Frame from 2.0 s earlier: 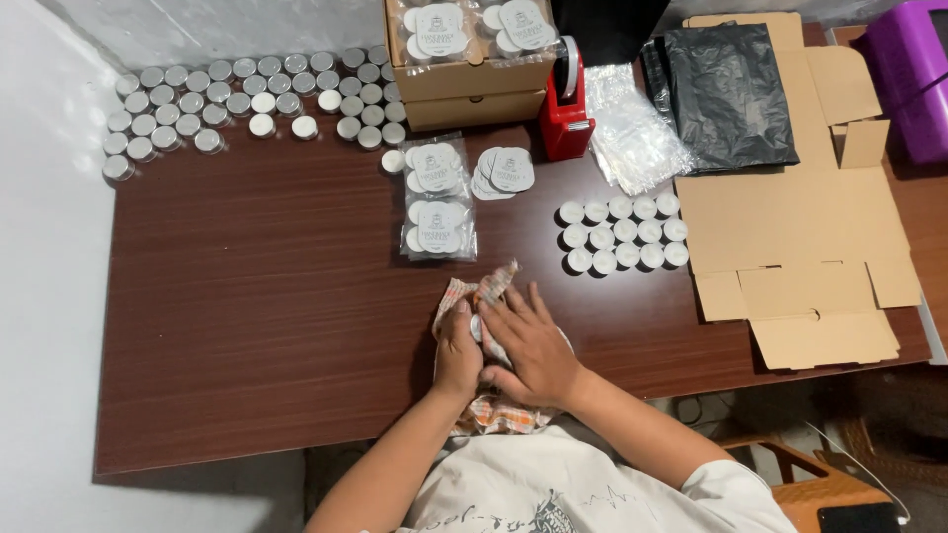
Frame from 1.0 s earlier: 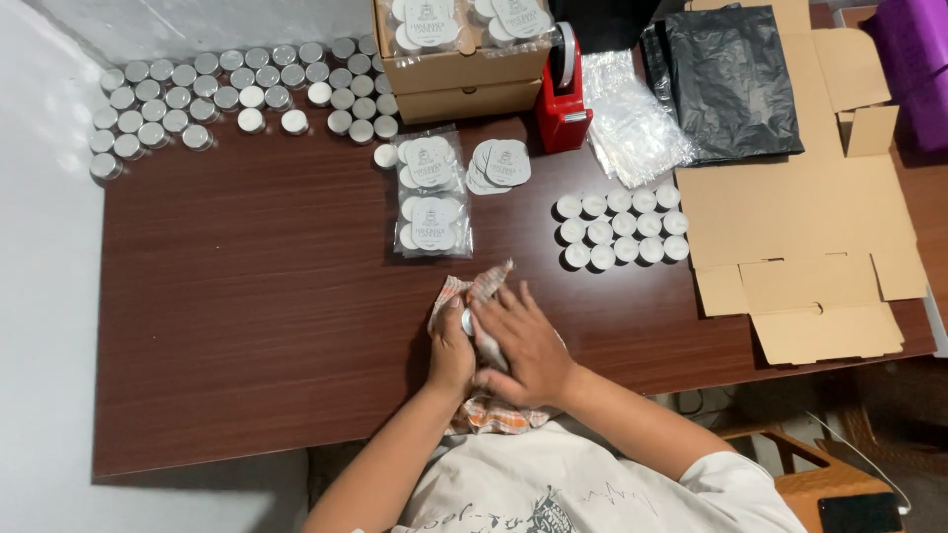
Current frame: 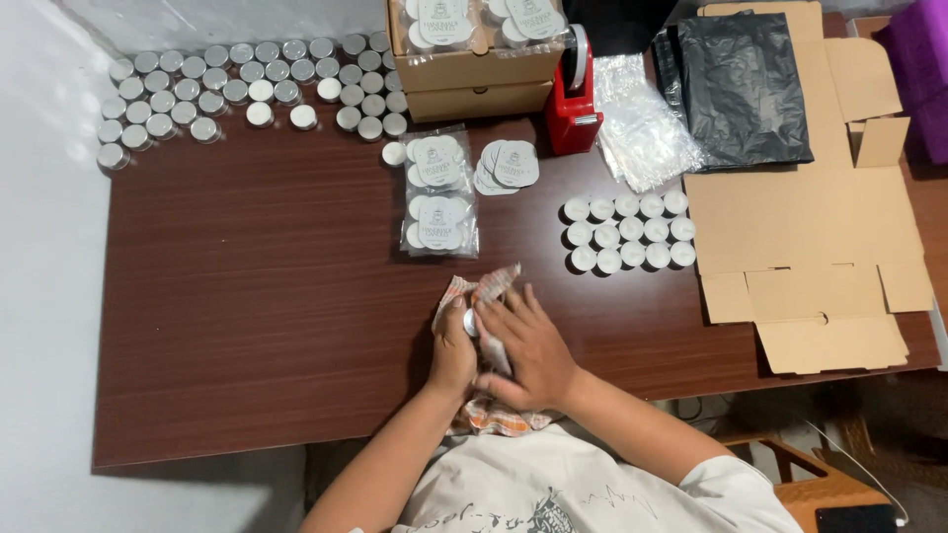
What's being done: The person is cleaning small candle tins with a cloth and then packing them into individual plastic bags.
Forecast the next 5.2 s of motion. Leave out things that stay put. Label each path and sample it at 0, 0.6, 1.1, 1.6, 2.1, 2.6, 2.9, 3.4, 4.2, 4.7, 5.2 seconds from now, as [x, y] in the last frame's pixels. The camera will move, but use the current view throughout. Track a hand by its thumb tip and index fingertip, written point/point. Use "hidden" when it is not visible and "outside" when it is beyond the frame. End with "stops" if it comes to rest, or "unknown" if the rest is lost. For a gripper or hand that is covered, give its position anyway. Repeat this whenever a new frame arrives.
orange checked cloth: [495, 355] [488, 355] [498, 350] [498, 345] [490, 347] [494, 347] [491, 344] [507, 361] [516, 359] [521, 349] [523, 345]
tealight candle tin: [471, 321] hidden hidden hidden hidden hidden hidden [483, 306] [504, 312] [591, 254] [628, 228]
left hand: [458, 295]/[481, 307] [468, 295]/[478, 281] [477, 304]/[481, 286] [487, 311]/[488, 290] [481, 307]/[483, 287] [486, 314]/[489, 295] [488, 311]/[489, 292] [472, 309]/[477, 285] [504, 324]/[499, 296] [541, 363]/[515, 306] [551, 400]/[543, 337]
right hand: [473, 388]/[472, 305] [473, 392]/[473, 310] [482, 371]/[490, 294] [483, 375]/[494, 292] [475, 398]/[484, 304] [480, 395]/[491, 294] [476, 412]/[485, 302] [495, 354]/[495, 281] [518, 345]/[533, 284] [579, 265]/[595, 237] [617, 239]/[632, 213]

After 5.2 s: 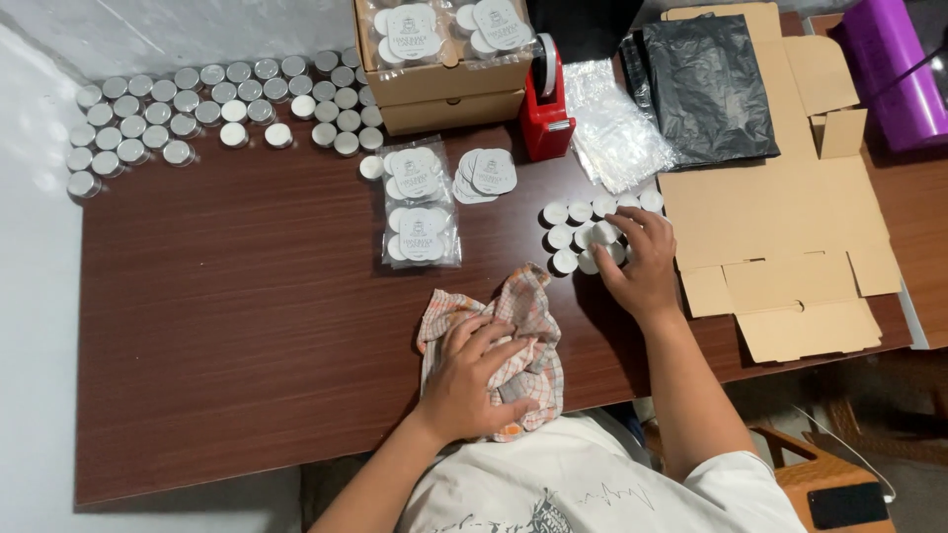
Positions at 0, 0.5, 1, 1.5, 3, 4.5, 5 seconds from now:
orange checked cloth: [507, 352] [461, 368] [245, 325] [245, 328] [232, 340] stops
tealight candle tin: [564, 262] [564, 262] [564, 262] [564, 262] [564, 262] [546, 270] [533, 297]
small clear plastic bag: hidden hidden hidden hidden [487, 323] [477, 291] [477, 293]
left hand: [537, 405]/[526, 343] [465, 398]/[452, 378] [256, 334]/[230, 322] [278, 341]/[208, 307] [490, 301]/[486, 283] [481, 303]/[482, 297] [481, 303]/[483, 296]
right hand: [594, 244]/[607, 217] [609, 225]/[617, 207] [611, 172]/[609, 164] [655, 147]/[647, 138] [515, 289]/[512, 280] [546, 284]/[544, 272] [532, 305]/[529, 292]

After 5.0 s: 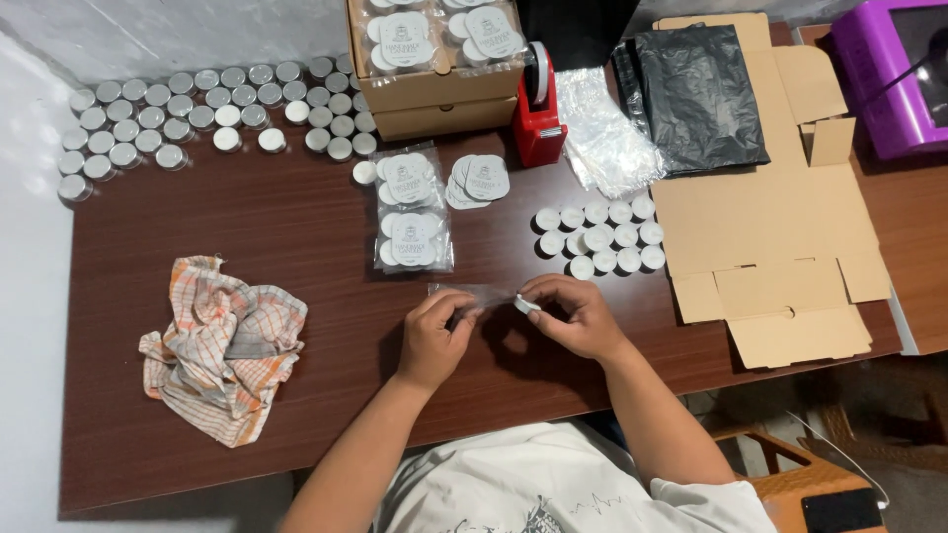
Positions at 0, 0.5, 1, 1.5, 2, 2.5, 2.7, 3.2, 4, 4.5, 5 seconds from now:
tealight candle tin: [526, 303] [509, 297] [507, 291] [533, 312] [528, 296] [498, 250] stops
tealight candle tin: [582, 268] [582, 268] [582, 268] [582, 268] [582, 268] [582, 268] [581, 264] [571, 279] [518, 325] [514, 316] [478, 263]
small clear plastic bag: [471, 299] [470, 301] [470, 301] [499, 294] [500, 274] stops
left hand: [475, 309]/[477, 302] [495, 335]/[498, 316] [492, 327]/[503, 328] [490, 333]/[503, 332] [513, 334]/[510, 323] [502, 328]/[505, 324] [514, 340]/[505, 323] [504, 325]/[501, 323] [504, 324]/[502, 323] [506, 330]/[504, 329] [505, 329]/[503, 331]
right hand: [525, 311]/[522, 298] [514, 306]/[514, 292] [523, 305]/[518, 284] [540, 329]/[542, 313] [539, 317]/[538, 305] [534, 322]/[536, 300] [572, 294]/[568, 271] [566, 297]/[578, 276] [522, 341]/[524, 329] [525, 336]/[523, 313] [526, 338]/[520, 317]

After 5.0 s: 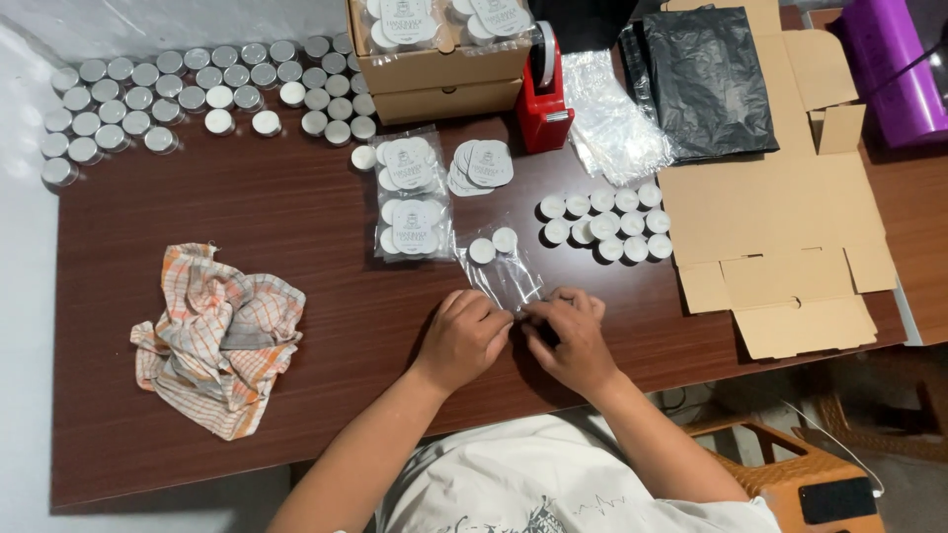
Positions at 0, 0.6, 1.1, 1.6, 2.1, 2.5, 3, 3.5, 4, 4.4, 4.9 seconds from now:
tealight candle tin: [557, 231] [561, 262] [526, 317] [527, 292] [518, 272] stops
tealight candle tin: [552, 206] [552, 206] [552, 206] [552, 206] [552, 206] [552, 206] [549, 207] [549, 258] [523, 323] [509, 307] [497, 276]
right hand: [529, 330]/[524, 309] [563, 274]/[558, 265] [529, 332]/[530, 320] [538, 306]/[549, 302] [530, 287]/[537, 281] [533, 288]/[534, 286] [559, 232]/[550, 205] [548, 267]/[549, 255] [525, 340]/[524, 322] [524, 321]/[529, 318] [533, 284]/[535, 287]

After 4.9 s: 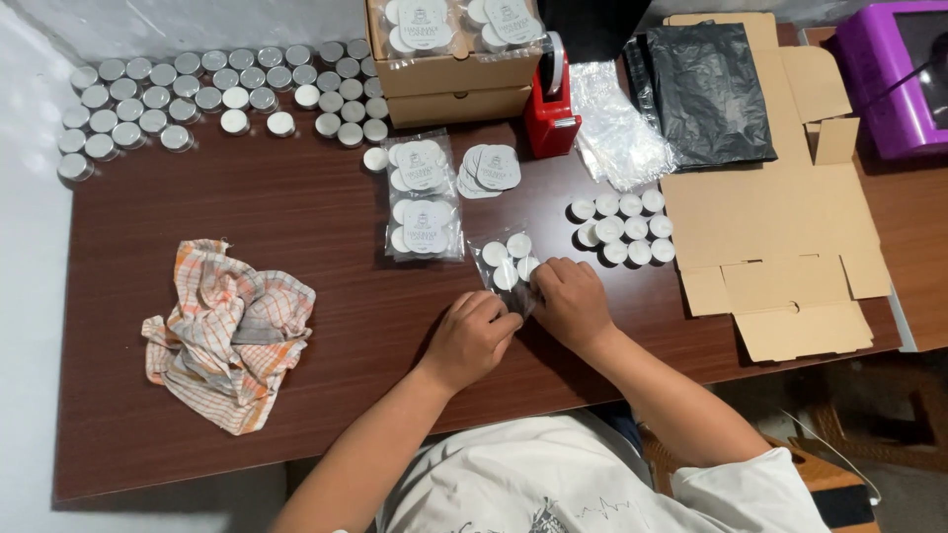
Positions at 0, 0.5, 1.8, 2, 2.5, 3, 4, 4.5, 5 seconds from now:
tealight candle tin: [518, 244] [518, 244] [518, 244] [518, 244] [518, 244] [518, 244] [518, 244] [511, 241] [532, 330]
tealight candle tin: [495, 253] [495, 253] [495, 253] [495, 253] [495, 253] [495, 253] [495, 253] [484, 252] [504, 337]
tealight candle tin: [527, 268] [527, 268] [527, 268] [527, 268] hidden hidden hidden hidden [528, 311]
tealight candle tin: [505, 277] [498, 277] [498, 277] [498, 277] [498, 277] [498, 277] [498, 277] [495, 275] [503, 316]
small clear plastic bag: [511, 272] [513, 276] [513, 274] [513, 273] [505, 268] [504, 270] [506, 270] [506, 269] [512, 311]
white printed label card: [499, 167] [499, 167] [539, 338] [531, 317] [519, 279] [511, 267] [506, 257] [503, 259] hidden
left hand: [511, 321]/[513, 327] [513, 323]/[511, 322] [513, 319]/[511, 316] [517, 319]/[516, 319] [515, 320]/[515, 318] [513, 318]/[511, 321] [501, 339]/[503, 312] [493, 307]/[495, 306] [475, 295]/[479, 289]
right hand: [539, 286]/[542, 289] [530, 249]/[526, 227] [546, 349]/[552, 360] [538, 330]/[548, 341] [530, 299]/[538, 307] [539, 286]/[533, 268] [550, 299]/[535, 271] [554, 289]/[545, 285] [541, 280]/[534, 274]

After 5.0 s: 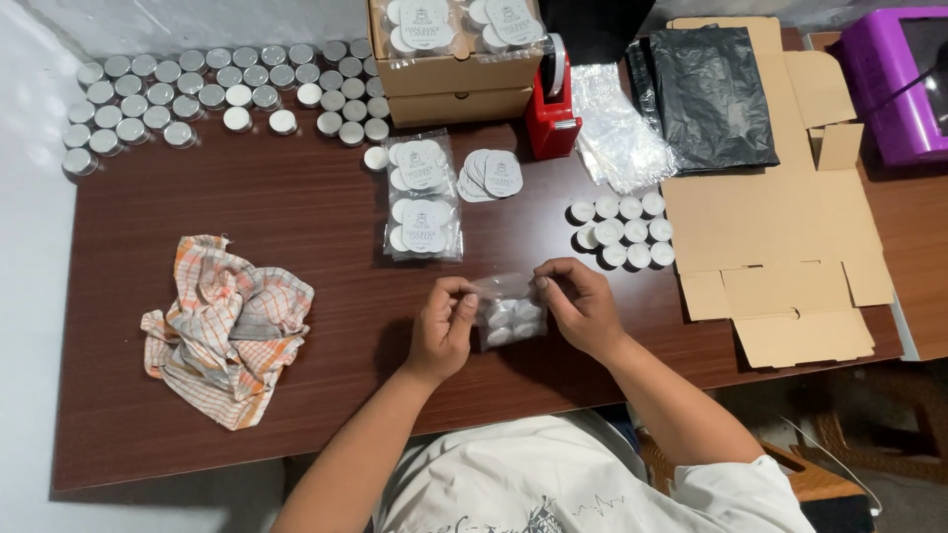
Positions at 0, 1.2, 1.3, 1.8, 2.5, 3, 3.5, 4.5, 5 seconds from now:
tealight candle tin: [527, 330] [524, 334] [524, 336] [526, 338] [530, 344] [533, 344] [527, 350] [518, 355] [520, 359]
small clear plastic bag: [510, 311] [511, 325] [511, 327] [511, 330] stops
left hand: [473, 295]/[476, 289] [484, 303]/[491, 298] [483, 307]/[490, 300] [474, 302]/[480, 296] [472, 327]/[476, 331] [519, 369]/[517, 343] stops
right hand: [539, 281]/[532, 275] [538, 300]/[538, 293] [537, 308]/[536, 294] [538, 299]/[529, 293] [538, 329]/[538, 329] [536, 327]/[538, 326] [597, 107]/[589, 101] [570, 134]/[568, 142] [566, 141]/[567, 146]

